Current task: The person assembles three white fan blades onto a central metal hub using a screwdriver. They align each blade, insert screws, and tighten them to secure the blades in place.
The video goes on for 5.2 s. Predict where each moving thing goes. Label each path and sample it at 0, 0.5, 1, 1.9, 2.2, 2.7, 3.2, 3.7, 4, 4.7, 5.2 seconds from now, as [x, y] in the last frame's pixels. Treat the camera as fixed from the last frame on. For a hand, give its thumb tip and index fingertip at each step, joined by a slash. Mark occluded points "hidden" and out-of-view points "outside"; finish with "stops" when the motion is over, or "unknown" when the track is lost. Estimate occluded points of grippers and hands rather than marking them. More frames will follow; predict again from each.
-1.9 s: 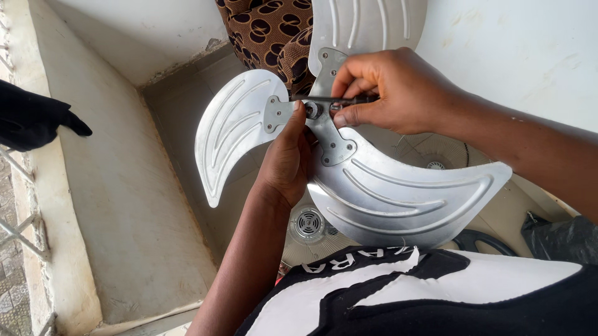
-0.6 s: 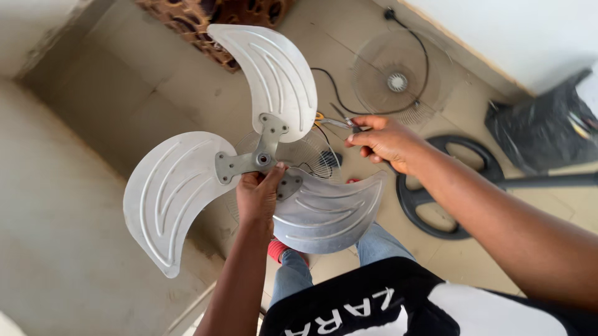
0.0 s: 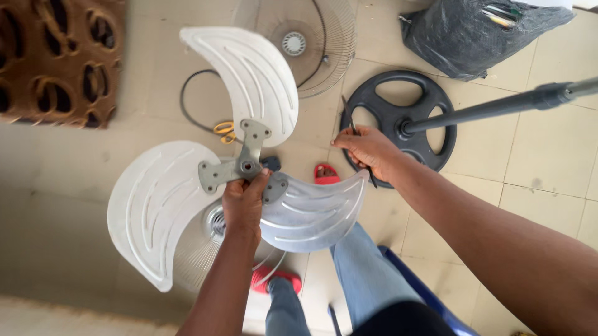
three-blade metal fan propeller: [248, 167] [271, 186] [245, 219] [248, 258] [254, 221] [205, 204] [96, 227] [13, 263] [8, 261] [16, 247] outside
black-handled flathead screwdriver: [354, 133] [344, 160] [346, 167] [309, 247] [291, 207] [220, 203] [74, 243] [0, 245] [3, 236] [6, 237] outside
small metal screw: hidden hidden hidden [277, 265] [271, 230] [208, 223] [129, 245] [26, 275] [28, 264] [25, 267] [6, 276]
left hand: [267, 173]/[265, 170] [289, 192]/[284, 190] [260, 222]/[261, 224] [231, 238]/[265, 268] [229, 212]/[267, 226] [176, 204]/[222, 207] [56, 236]/[119, 230] outside/[53, 256] outside/[58, 252] outside/[67, 226] outside/[66, 247]
right hand: [334, 145]/[338, 144] [346, 171]/[348, 165] [347, 170]/[350, 169] [285, 270]/[284, 257] [276, 234]/[278, 210] [215, 222]/[220, 209] [99, 257]/[93, 237] [44, 275]/[15, 254] [42, 265]/[17, 241] [41, 270]/[21, 245] [26, 270]/[9, 251]

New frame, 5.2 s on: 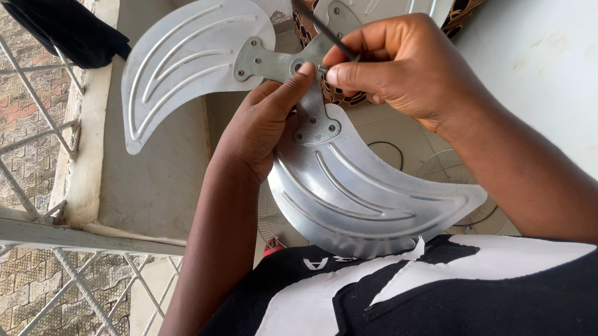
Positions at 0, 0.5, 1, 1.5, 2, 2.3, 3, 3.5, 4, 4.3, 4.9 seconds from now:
three-blade metal fan propeller: [302, 68] [306, 56] [308, 56] [310, 54] [306, 60] [305, 63] [316, 71] [323, 83] [326, 82] [325, 81] [320, 73]
black-handled flathead screwdriver: [346, 50] [378, 81] [378, 83] [381, 83] [366, 59] [361, 58] [351, 32] [354, 51] [358, 50] [357, 51] [354, 45]
small metal screw: [322, 70] [330, 60] [330, 59] [333, 58] [326, 71] [323, 73] [328, 66] [335, 83] [337, 81] [335, 81] [331, 74]
left hand: [303, 64]/[312, 93] [311, 63]/[313, 95] [318, 63]/[314, 94] [319, 62]/[313, 93] [280, 45]/[310, 74] [281, 51]/[314, 74] [301, 51]/[318, 77] [311, 64]/[329, 87] [313, 67]/[334, 92] [311, 65]/[329, 90] [308, 55]/[330, 85]
right hand: [335, 74]/[333, 65] [349, 58]/[342, 59] [351, 55]/[347, 52] [354, 51]/[348, 51] [340, 72]/[339, 62] [329, 78]/[330, 68] [336, 68]/[327, 56] [342, 88]/[335, 78] [347, 86]/[338, 72] [346, 86]/[337, 73] [342, 75]/[337, 65]

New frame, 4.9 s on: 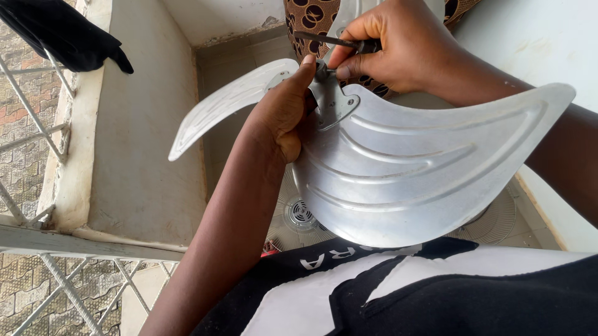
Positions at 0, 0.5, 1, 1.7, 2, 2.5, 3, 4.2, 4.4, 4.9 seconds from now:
three-blade metal fan propeller: [320, 72] [316, 66] [322, 58] [325, 49] [324, 49] [323, 58] [326, 60] [336, 64] [335, 70] [334, 74]
black-handled flathead screwdriver: [353, 44] [356, 42] [374, 65] [390, 64] [389, 63] [384, 60] [379, 61] [382, 61] [386, 62] [378, 71]
small metal screw: [331, 72] [328, 68] [336, 62] [340, 55] [338, 53] [337, 61] hidden [350, 68] [349, 70] [347, 74]
left hand: [309, 53]/[329, 85] [307, 47]/[328, 75] [311, 42]/[339, 79] [311, 35]/[340, 74] [308, 34]/[340, 74] [308, 45]/[335, 69] [317, 46]/[337, 78] [332, 58]/[350, 79] [328, 66]/[344, 96] [327, 71]/[339, 96]
right hand: [342, 73]/[337, 63] [338, 68]/[339, 55] [351, 73]/[352, 57] [347, 60]/[357, 55] [343, 56]/[352, 49] [345, 69]/[354, 57] [342, 67]/[355, 57] [360, 66]/[366, 58] [358, 73]/[364, 65] [354, 74]/[362, 68]

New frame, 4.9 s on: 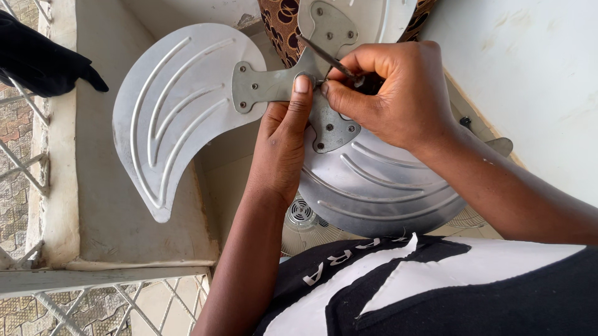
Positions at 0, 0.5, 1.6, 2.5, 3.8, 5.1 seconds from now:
black-handled flathead screwdriver: [353, 77] [355, 76] [361, 54] [373, 70] [362, 76] [349, 77]
small metal screw: [320, 83] [321, 83] [331, 56] [323, 88] stops
left hand: [298, 82]/[316, 103] [300, 80]/[318, 105] [295, 86]/[317, 111] [301, 85]/[329, 99] [298, 87]/[322, 111] [295, 87]/[318, 114]
right hand: [328, 83]/[336, 75] [330, 82]/[339, 77] [340, 60]/[334, 70] [329, 90]/[335, 85] [333, 92]/[336, 77] [326, 91]/[329, 83]

